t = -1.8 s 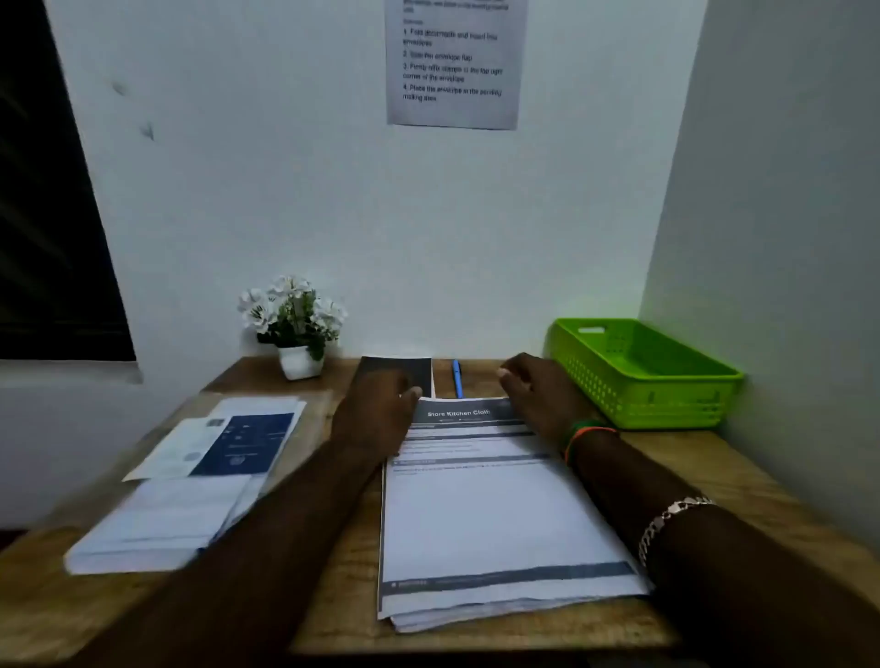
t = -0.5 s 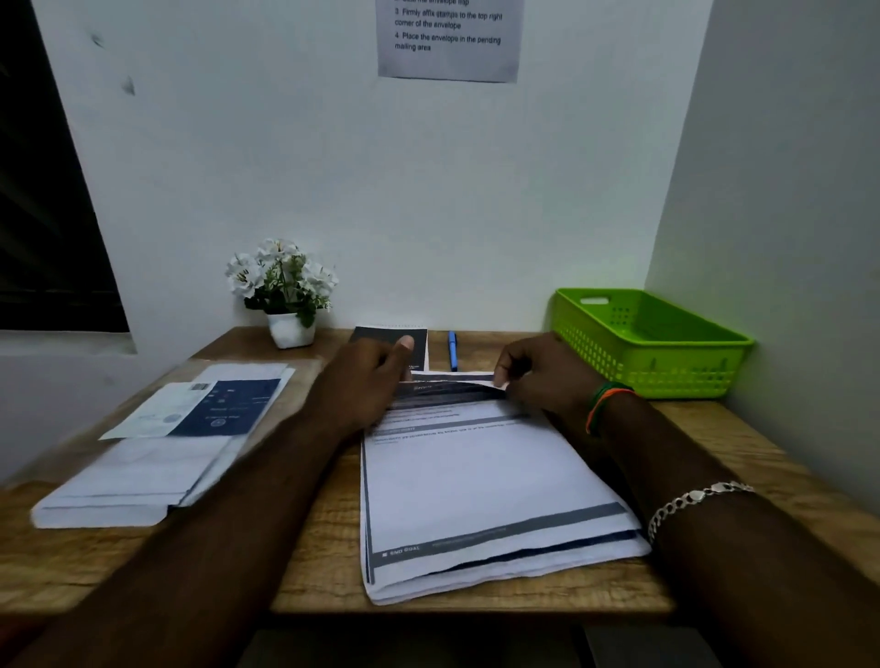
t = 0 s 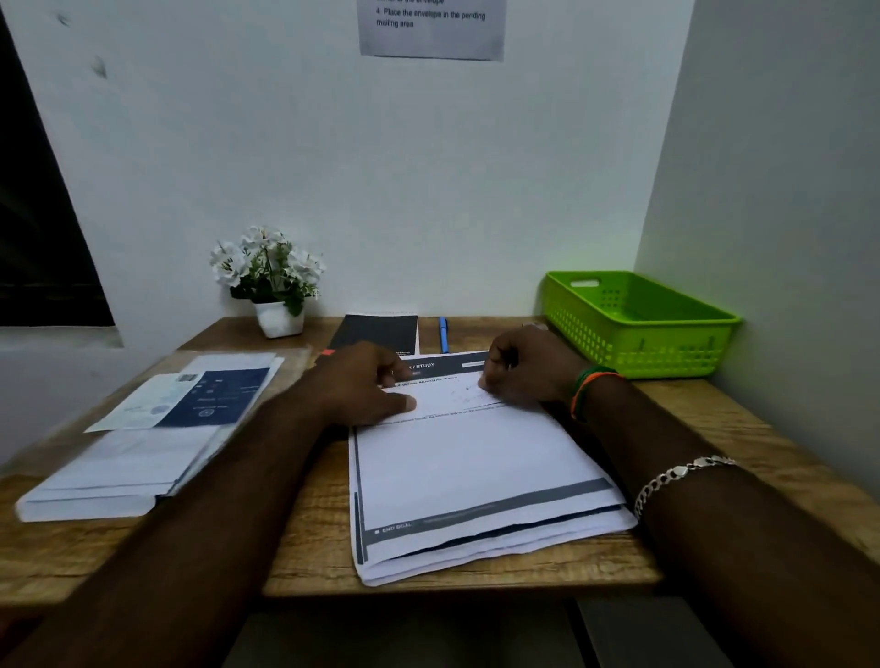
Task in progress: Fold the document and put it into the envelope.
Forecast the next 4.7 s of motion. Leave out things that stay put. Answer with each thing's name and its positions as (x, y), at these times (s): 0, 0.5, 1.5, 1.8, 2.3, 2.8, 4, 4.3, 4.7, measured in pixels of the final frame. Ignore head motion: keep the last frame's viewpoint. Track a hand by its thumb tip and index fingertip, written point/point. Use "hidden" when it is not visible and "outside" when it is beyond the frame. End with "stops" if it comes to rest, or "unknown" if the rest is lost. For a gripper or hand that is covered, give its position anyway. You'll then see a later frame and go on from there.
printed paper document: (467, 461) (464, 458) (425, 439) (440, 438) (438, 403) (439, 400) (437, 384) (427, 378) (426, 390)
left hand: (412, 403)/(406, 383) (420, 400)/(417, 379) (396, 368)/(399, 365) (400, 367)/(401, 354) (411, 395)/(390, 386) (406, 395)/(412, 365) (385, 351)/(378, 350) (374, 344)/(370, 334) (406, 338)/(364, 373)
right hand: (483, 379)/(496, 377) (453, 383)/(460, 381) (479, 360)/(488, 360) (476, 349)/(481, 353) (497, 375)/(487, 368) (468, 370)/(479, 368) (486, 343)/(498, 348) (493, 347)/(498, 345) (505, 370)/(503, 363)

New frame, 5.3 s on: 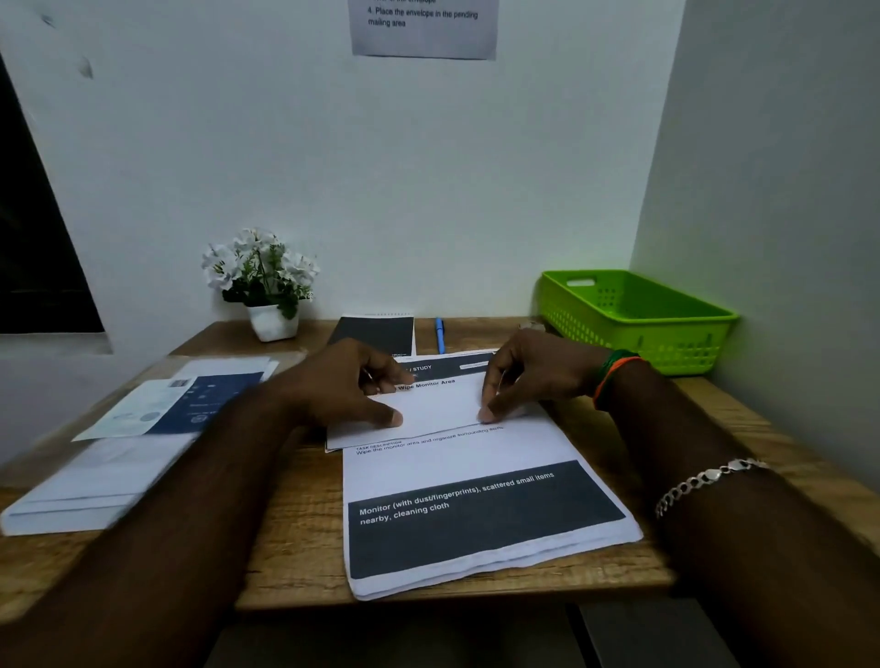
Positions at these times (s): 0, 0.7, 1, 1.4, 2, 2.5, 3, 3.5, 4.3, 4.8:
printed paper document: (433, 410) (435, 390) (446, 375) (433, 370) (442, 402) (426, 407) stops
white envelope: (117, 461) (117, 461) (117, 461) (117, 461) (117, 461) (117, 461) (117, 461) (77, 485) (76, 489) (81, 475)
left hand: (398, 421)/(410, 383) (425, 353)/(415, 364) (375, 339)/(369, 351) (385, 336)/(384, 340) (389, 394)/(377, 394) (162, 416)/(161, 417) (21, 528)/(33, 441) (22, 527)/(17, 469) (25, 529)/(21, 505) (34, 535)/(33, 507)
right hand: (483, 416)/(489, 408) (448, 353)/(456, 358) (474, 340)/(483, 346) (472, 336)/(484, 345) (505, 379)/(504, 378) (346, 400)/(352, 400) (138, 513)/(119, 474) (146, 512)/(110, 503) (131, 507)/(121, 466) (124, 479)/(139, 483)

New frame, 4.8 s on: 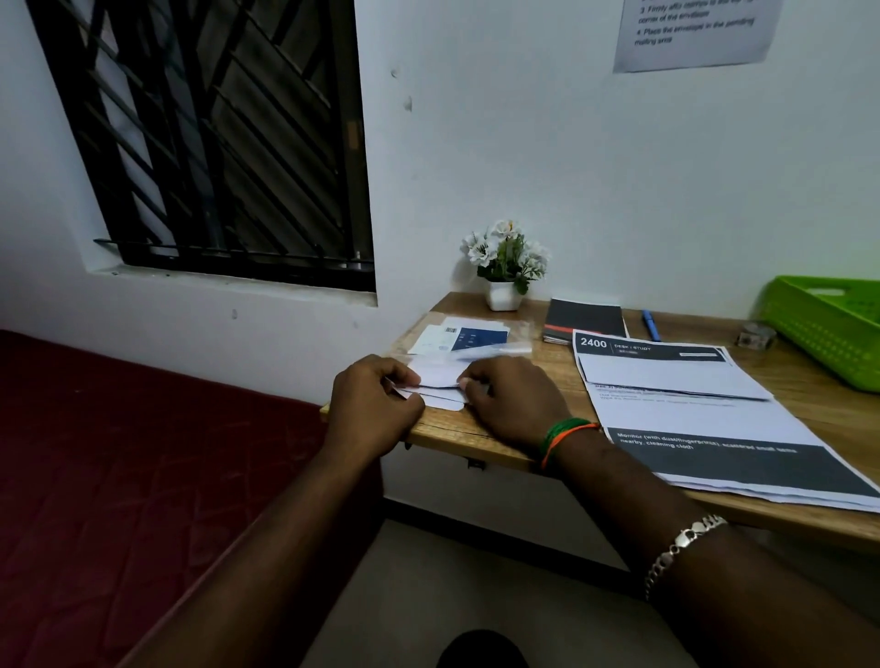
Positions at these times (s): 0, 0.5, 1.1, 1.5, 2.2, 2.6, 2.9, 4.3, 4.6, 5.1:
printed paper document: (671, 376) (671, 376) (671, 376) (671, 376) (671, 376) (671, 376) (667, 373) (732, 316) (739, 313) (726, 323)
white envelope: (440, 370) (445, 358) (534, 295) (596, 314) (595, 329) (589, 322) (540, 328) (548, 330) stops
left hand: (418, 398)/(418, 382) (443, 387)/(427, 372) (580, 343)/(587, 218) (628, 359)/(651, 261) (618, 380)/(643, 275) (603, 361)/(625, 288) (582, 348)/(582, 285) (577, 362)/(581, 282) (584, 360)/(581, 282) (572, 363)/(582, 278)
right hand: (463, 378)/(462, 385) (483, 336)/(480, 353) (668, 293)/(662, 278) (685, 322)/(683, 302) (700, 328)/(682, 307) (702, 319)/(700, 308) (737, 342)/(755, 354) (785, 306)/(795, 304) (788, 304)/(800, 300) (775, 313)/(790, 310)

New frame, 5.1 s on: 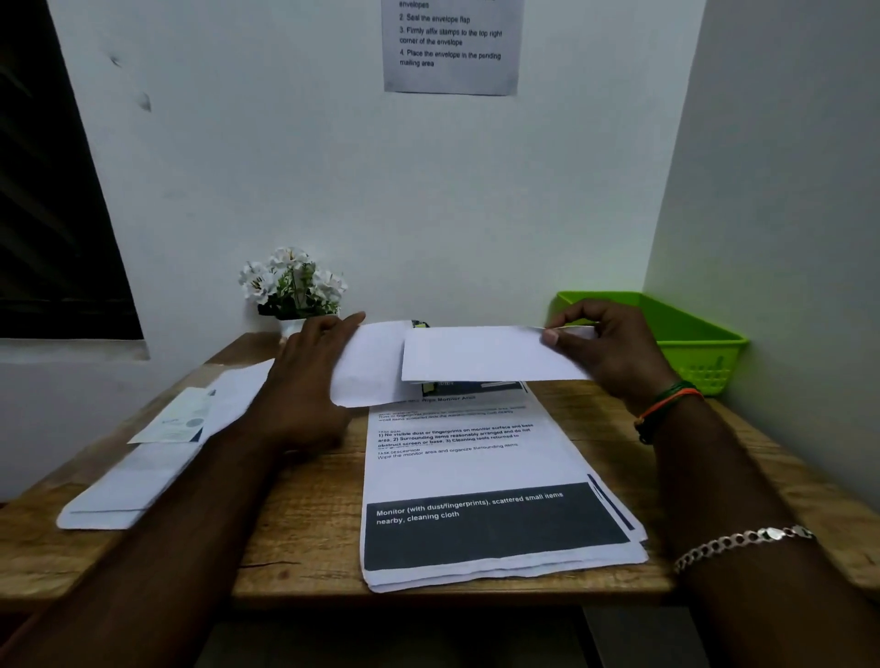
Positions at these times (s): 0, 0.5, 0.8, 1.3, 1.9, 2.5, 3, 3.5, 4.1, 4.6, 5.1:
printed paper document: (495, 354) (508, 367) (520, 373) (529, 369) (517, 382) (523, 362) (517, 392) (517, 388) (508, 392) (487, 389) (481, 372)
white envelope: (327, 375) (326, 376) (333, 387) (356, 410) (331, 422) (328, 420) (324, 420) (321, 421) (322, 421) (323, 415) (334, 397)
left hand: (360, 414)/(359, 313) (367, 411)/(367, 319) (363, 433)/(378, 336) (439, 429)/(421, 380) (433, 431)/(419, 391) (421, 426)/(431, 401) (422, 422)/(438, 399) (417, 420)/(436, 400) (415, 415)/(437, 395) (421, 422)/(419, 368) (406, 431)/(409, 357)
right hand: (541, 336)/(551, 333) (546, 342)/(556, 338) (548, 345)/(557, 341) (569, 346)/(577, 345) (556, 358)/(562, 352) (567, 337)/(574, 333) (556, 365)/(561, 360) (557, 364)/(562, 360) (550, 364)/(556, 359) (510, 367)/(516, 365) (492, 341)/(492, 343)

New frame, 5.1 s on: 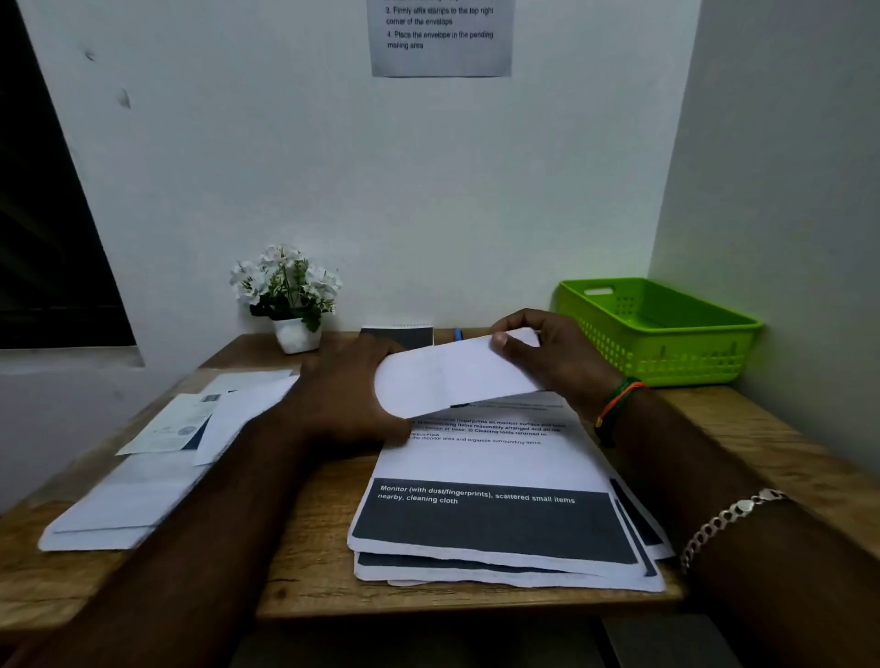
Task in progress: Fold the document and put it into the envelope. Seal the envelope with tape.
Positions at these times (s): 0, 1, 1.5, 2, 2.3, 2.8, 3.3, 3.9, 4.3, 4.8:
white envelope: (330, 399) (356, 389) (375, 381) (367, 383) (418, 316) (405, 261) (446, 373) (429, 414) (419, 410) (429, 407)
small clear tape roll: hidden hidden hidden hidden hidden (554, 337) (554, 337) (554, 337) (545, 343) (459, 348)
left hand: (407, 433)/(408, 355) (436, 425)/(429, 327) (456, 409)/(432, 303) (462, 407)/(439, 298) (490, 340)/(459, 237) (383, 220)/(338, 186) (367, 357)/(359, 344) (450, 416)/(458, 396) (450, 412)/(462, 392) (460, 351)/(438, 309)
right hand: (494, 335)/(494, 337) (475, 358)/(486, 364) (478, 336)/(478, 337) (469, 361)/(464, 350) (507, 279)/(477, 308) (483, 331)/(472, 337) (536, 362)/(536, 351) (503, 384)/(503, 369) (540, 346)/(555, 338) (473, 345)/(473, 355)

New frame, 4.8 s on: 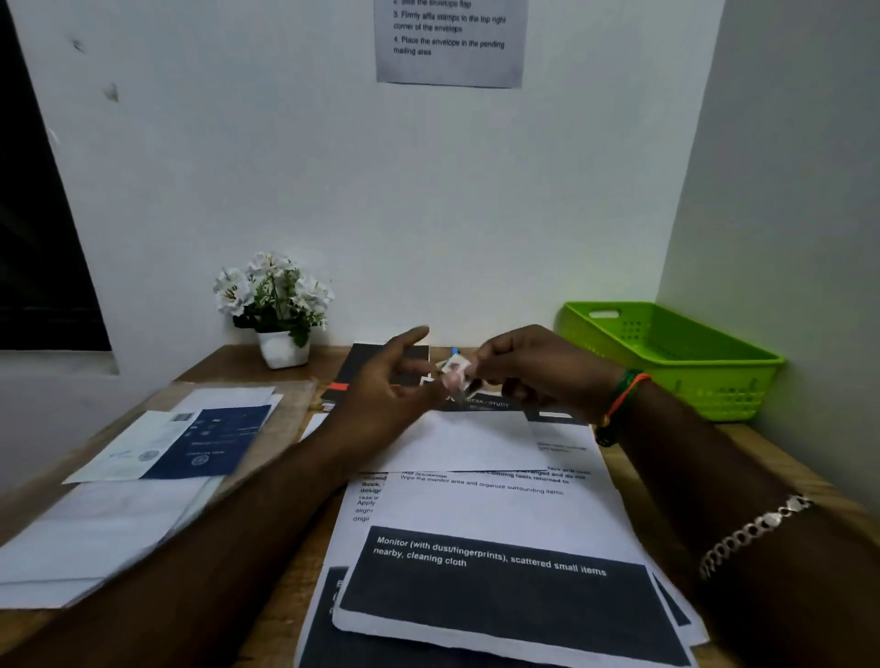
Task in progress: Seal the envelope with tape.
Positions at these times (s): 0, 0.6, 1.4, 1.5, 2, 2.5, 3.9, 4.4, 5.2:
small clear tape roll: (458, 376) (425, 374) (428, 368) (435, 366) (540, 370) hidden hidden hidden (542, 370)
piece of clear tape: hidden hidden hidden hidden hidden (529, 362) (497, 367) (501, 384) (507, 412)
left hand: (459, 379)/(436, 330) (413, 344)/(428, 357) (413, 344)/(430, 337) (414, 342)/(424, 340) (468, 458)/(466, 426) (468, 461)/(465, 427) (493, 351)/(481, 340) (498, 387)/(494, 356) (496, 429)/(491, 410)
right hand: (473, 372)/(473, 382) (450, 380)/(443, 365) (441, 390)/(449, 383) (450, 381)/(456, 375) (548, 377)/(545, 374) (536, 361)/(539, 360) (507, 367)/(511, 364) (504, 382)/(516, 386) (510, 408)/(524, 415)

